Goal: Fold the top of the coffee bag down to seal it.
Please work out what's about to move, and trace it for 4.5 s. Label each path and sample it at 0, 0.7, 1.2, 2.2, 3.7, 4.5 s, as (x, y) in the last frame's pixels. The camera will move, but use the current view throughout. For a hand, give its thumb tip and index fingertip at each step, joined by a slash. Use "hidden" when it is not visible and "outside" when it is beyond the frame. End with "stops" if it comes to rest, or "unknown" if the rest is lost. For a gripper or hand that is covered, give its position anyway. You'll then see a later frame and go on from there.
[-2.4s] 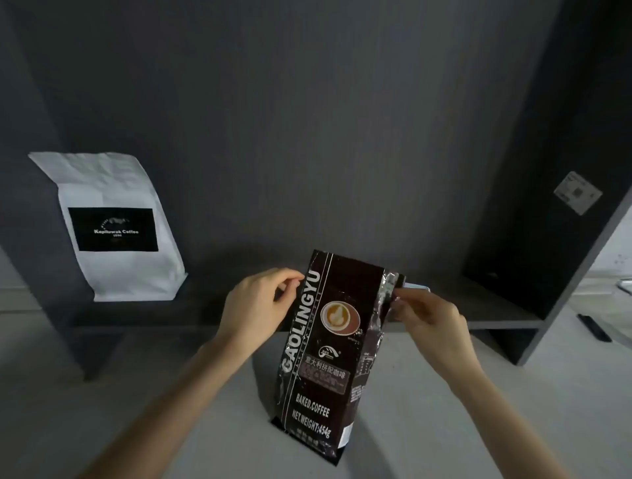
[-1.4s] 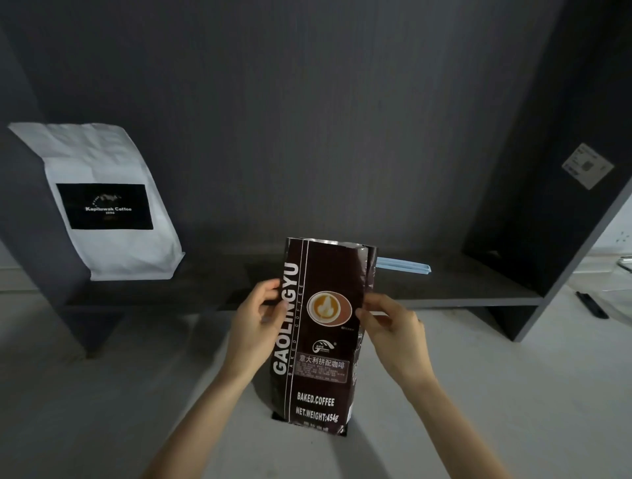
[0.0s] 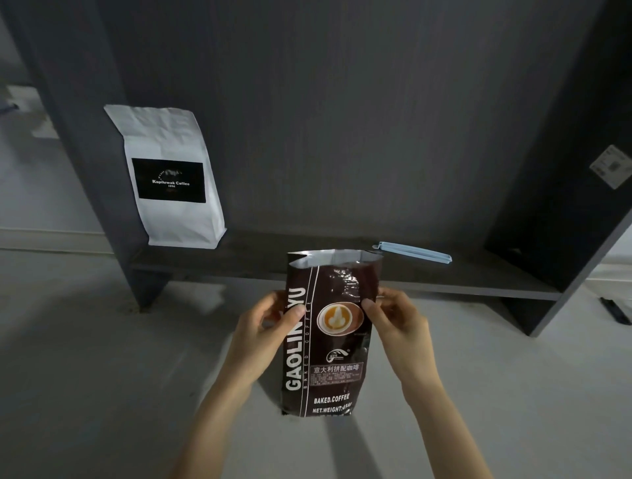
dark brown coffee bag: (329, 336) (331, 344) (326, 364) (326, 358) (344, 321) (340, 317)
left hand: (308, 305)/(306, 301) (301, 311)/(306, 298) (287, 293)/(313, 312) (296, 340)/(295, 318) (316, 299)/(317, 294) (312, 296)/(315, 292)
right hand: (366, 298)/(366, 293) (373, 306)/(370, 303) (404, 298)/(363, 312) (359, 334)/(361, 315) (376, 301)/(377, 294) (425, 266)/(420, 248)

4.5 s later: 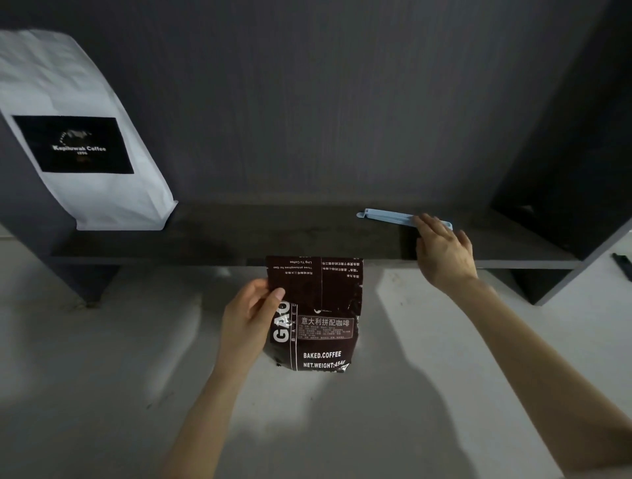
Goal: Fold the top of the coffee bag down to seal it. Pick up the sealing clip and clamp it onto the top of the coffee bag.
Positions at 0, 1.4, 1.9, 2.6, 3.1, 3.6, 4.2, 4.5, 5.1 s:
dark brown coffee bag: (316, 314) (293, 342) (289, 355) (292, 358) (292, 362) (292, 360) (288, 359) (288, 355) (293, 352)
light blue sealing clip: (403, 219) (325, 283) (306, 332) (317, 355) (319, 364) (320, 366) (304, 369) (354, 340) (349, 295)
left hand: (281, 288)/(283, 285) (253, 321)/(246, 298) (256, 320)/(258, 313) (248, 315)/(258, 321) (251, 314)/(264, 324) (250, 314)/(259, 325) (244, 316)/(256, 323) (247, 330)/(237, 292) (251, 338)/(244, 306)
right hand: (421, 238)/(415, 215) (370, 280)/(349, 284) (355, 312)/(338, 329) (331, 364)/(323, 334) (333, 379)/(325, 334) (335, 382)/(325, 357) (378, 381)/(376, 385) (425, 355)/(419, 362) (411, 297)/(408, 300)

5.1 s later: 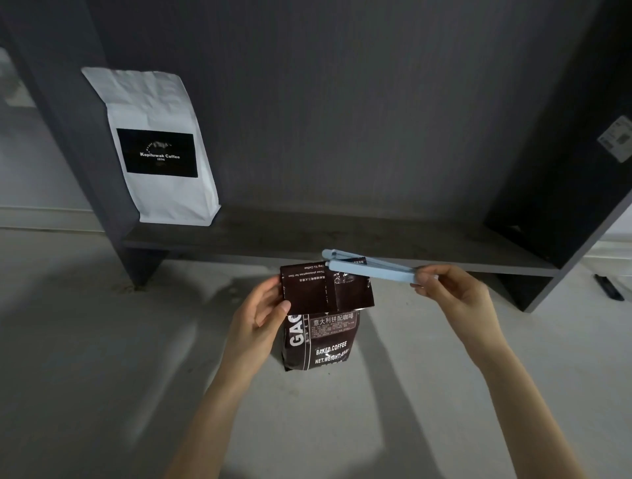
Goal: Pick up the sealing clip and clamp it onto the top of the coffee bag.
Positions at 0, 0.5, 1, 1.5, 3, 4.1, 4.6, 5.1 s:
dark brown coffee bag: (324, 314) (321, 309) (322, 310) (321, 313) (316, 322) (316, 331) stops
light blue sealing clip: (371, 268) (332, 263) (327, 270) (328, 271) (322, 282) (325, 287) stops
left hand: (291, 302)/(289, 275) (286, 298)/(284, 268) (288, 293)/(284, 266) (290, 295)/(275, 256) (292, 286)/(299, 274) (294, 291)/(300, 281) (288, 287)/(291, 283) (291, 288)/(293, 287)
right hand: (418, 275)/(416, 275) (366, 258)/(366, 253) (362, 265)/(365, 263) (363, 270)/(364, 268) (291, 276)/(292, 264) (293, 279)/(295, 271) stops

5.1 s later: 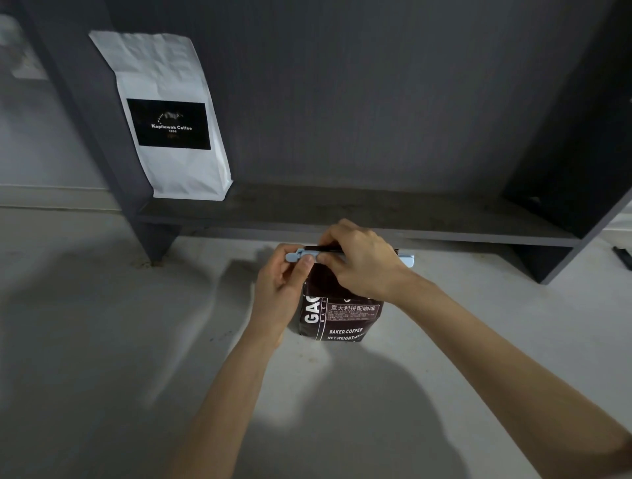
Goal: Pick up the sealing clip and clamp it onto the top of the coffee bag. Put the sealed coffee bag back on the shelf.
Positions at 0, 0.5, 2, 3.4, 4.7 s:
dark brown coffee bag: (340, 301) (341, 297) (338, 305) (343, 288) (269, 113)
light blue sealing clip: (348, 259) (343, 259) (344, 264) (345, 248) (265, 51)
left hand: (311, 257)/(314, 255) (310, 258)/(314, 255) (313, 264)/(297, 267) (325, 315)/(315, 267) (243, 147)/(235, 123)
right hand: (315, 250)/(316, 242) (313, 257)/(310, 249) (312, 262)/(302, 247) (366, 300)/(369, 272) (294, 146)/(299, 114)

